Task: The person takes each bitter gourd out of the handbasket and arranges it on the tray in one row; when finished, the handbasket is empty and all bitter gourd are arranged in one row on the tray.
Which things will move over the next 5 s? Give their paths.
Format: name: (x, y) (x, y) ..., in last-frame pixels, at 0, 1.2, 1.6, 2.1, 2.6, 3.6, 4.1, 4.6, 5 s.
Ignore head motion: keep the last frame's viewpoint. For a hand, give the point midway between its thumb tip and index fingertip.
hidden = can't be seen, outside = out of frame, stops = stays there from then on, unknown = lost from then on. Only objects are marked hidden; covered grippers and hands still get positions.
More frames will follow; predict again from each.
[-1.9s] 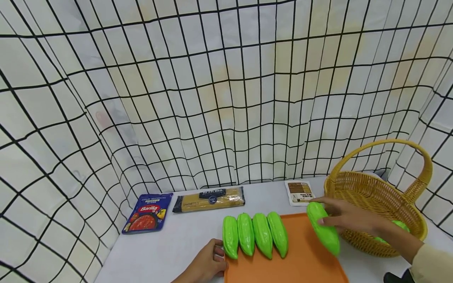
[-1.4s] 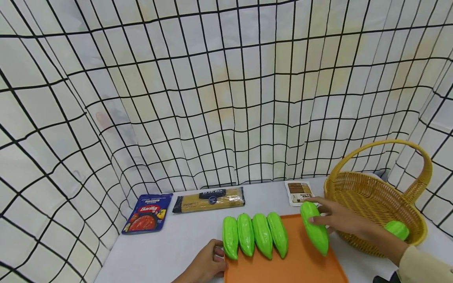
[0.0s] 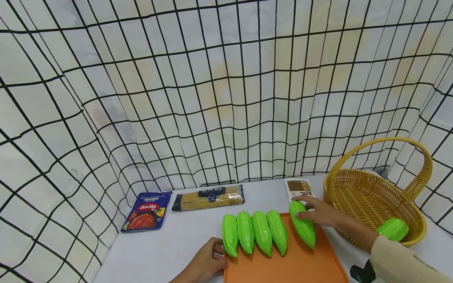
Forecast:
green bitter gourd: (302, 225) (295, 230) stops
green bitter gourd: (392, 230) (392, 230) (392, 230) (392, 230) (392, 230) (392, 230) (392, 230) (391, 231) (375, 224)
right hand: (284, 207) (277, 213) (278, 214) (279, 215) (280, 214) (315, 205) (351, 202) (359, 207) (343, 200)

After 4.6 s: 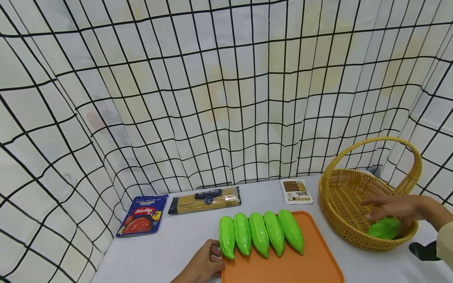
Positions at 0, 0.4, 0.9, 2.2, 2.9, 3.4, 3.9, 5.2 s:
green bitter gourd: (384, 229) (369, 222) (362, 222) (361, 221) (358, 212) (359, 209) (360, 209) (343, 219)
right hand: (353, 206) (337, 199) (333, 198) (338, 208) (334, 197) (335, 194) (336, 191) (321, 198)

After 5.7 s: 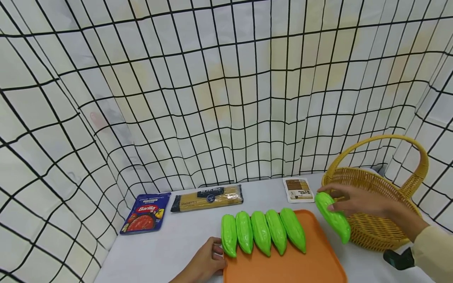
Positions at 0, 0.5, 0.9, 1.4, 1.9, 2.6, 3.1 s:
green bitter gourd: (333, 217) (323, 219) (317, 222) (311, 223) (309, 223) (309, 227) (310, 228)
right hand: (315, 198) (306, 201) (298, 204) (292, 206) (291, 206) (292, 211) (292, 211)

